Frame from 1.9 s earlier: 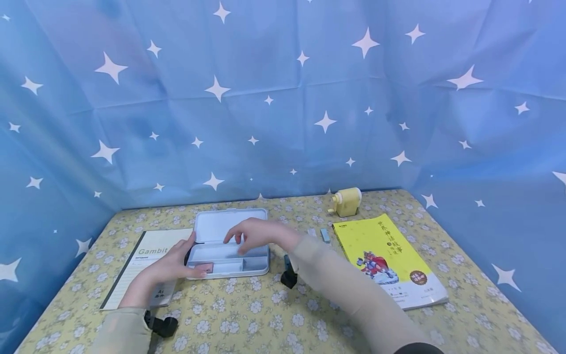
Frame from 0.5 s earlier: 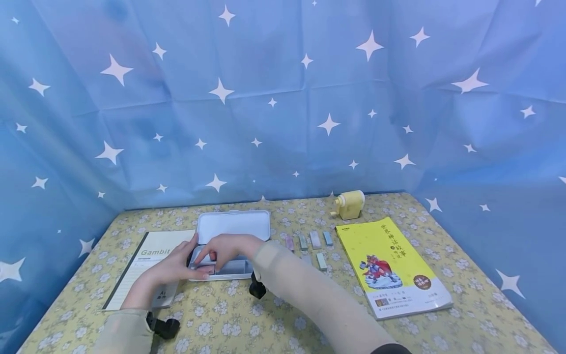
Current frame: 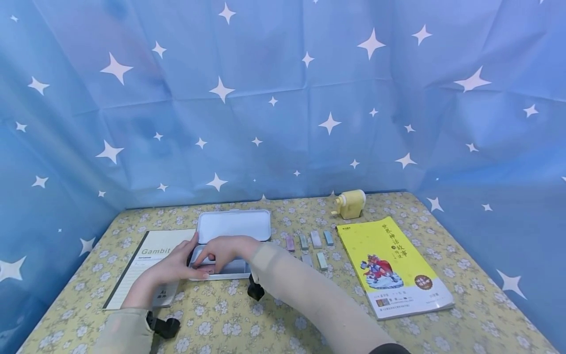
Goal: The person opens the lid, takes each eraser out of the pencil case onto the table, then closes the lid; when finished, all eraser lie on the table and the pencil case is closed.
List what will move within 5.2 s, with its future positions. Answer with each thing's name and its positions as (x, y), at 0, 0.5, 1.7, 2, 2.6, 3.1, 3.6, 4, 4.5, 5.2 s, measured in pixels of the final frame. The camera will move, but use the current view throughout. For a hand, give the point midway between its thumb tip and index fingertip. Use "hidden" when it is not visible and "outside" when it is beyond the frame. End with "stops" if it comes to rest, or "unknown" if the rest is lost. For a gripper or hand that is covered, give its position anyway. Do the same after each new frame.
pink eraser: (206, 268) (206, 268) (224, 256) (235, 253) (257, 245) (280, 241) (307, 243) (325, 247) (336, 253) (338, 257)
right hand: (209, 270) (209, 271) (228, 258) (238, 254) (261, 244) (285, 242) (312, 246) (329, 250) (341, 255) (342, 258)

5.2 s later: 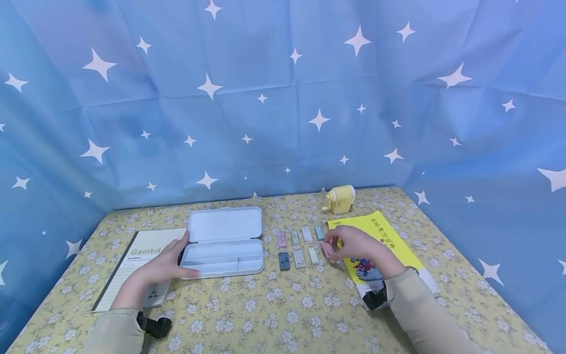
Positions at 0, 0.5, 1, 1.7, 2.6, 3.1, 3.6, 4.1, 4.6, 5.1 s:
right hand: (333, 252) (333, 254) (333, 255) (333, 256) (326, 243) (290, 222) (265, 203) (262, 202) (259, 207) (258, 207)

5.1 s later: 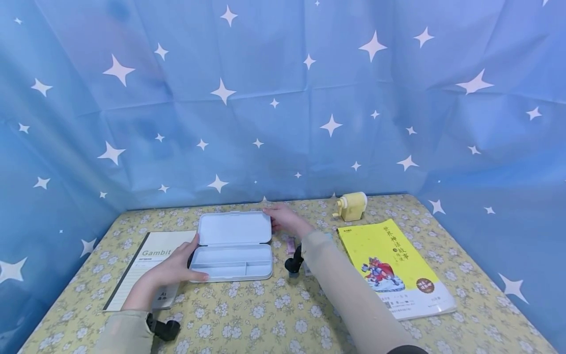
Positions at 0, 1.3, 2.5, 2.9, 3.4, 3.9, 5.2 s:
left hand: (210, 255) (208, 249) (210, 241) (215, 253) (217, 255) (219, 259) (221, 257)
right hand: (268, 212) (267, 214) (264, 245) (263, 252) (263, 258) stops

